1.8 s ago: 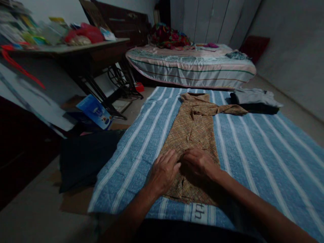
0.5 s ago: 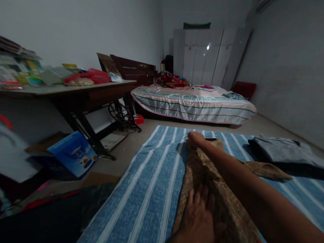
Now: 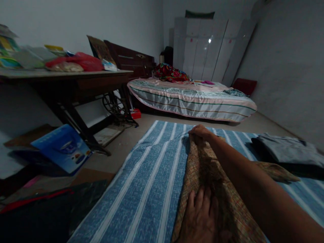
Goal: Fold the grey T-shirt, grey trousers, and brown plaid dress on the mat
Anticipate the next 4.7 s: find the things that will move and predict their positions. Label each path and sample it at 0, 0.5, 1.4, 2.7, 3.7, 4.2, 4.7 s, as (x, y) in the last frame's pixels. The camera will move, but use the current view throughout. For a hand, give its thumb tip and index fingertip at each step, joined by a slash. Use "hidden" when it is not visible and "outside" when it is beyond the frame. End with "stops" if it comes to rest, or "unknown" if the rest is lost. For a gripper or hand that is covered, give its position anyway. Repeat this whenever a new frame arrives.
left hand: (226, 233)/(216, 198) (207, 185)/(205, 175) (199, 145)/(195, 149) (197, 148)/(195, 152) (201, 152)/(199, 155) (192, 150)/(191, 154) (189, 149)/(188, 150)
right hand: (188, 129)/(189, 131) (190, 132)/(192, 133) (195, 128)/(198, 132) (192, 130)/(195, 132) unknown

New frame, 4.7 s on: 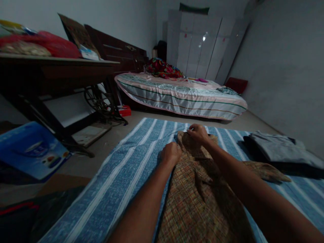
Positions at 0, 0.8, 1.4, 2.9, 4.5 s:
left hand: (179, 150)/(178, 152) (183, 141)/(184, 138) (178, 138)/(183, 136) (185, 132)/(181, 137) (189, 127)/(187, 128)
right hand: (188, 131)/(189, 130) (202, 147)/(200, 148) (209, 146)/(207, 150) (207, 151)/(207, 154) (205, 152)/(203, 154)

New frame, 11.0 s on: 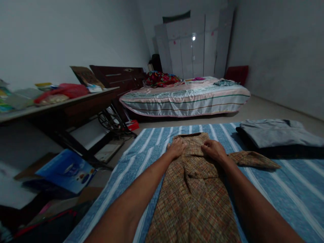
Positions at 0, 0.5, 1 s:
brown plaid dress: (193, 180) (192, 187) (193, 187)
left hand: (185, 144)/(184, 141) (183, 179)/(180, 167) (187, 183)/(180, 168)
right hand: (203, 146)/(204, 148) (210, 161)/(210, 162) (190, 156)/(190, 158)

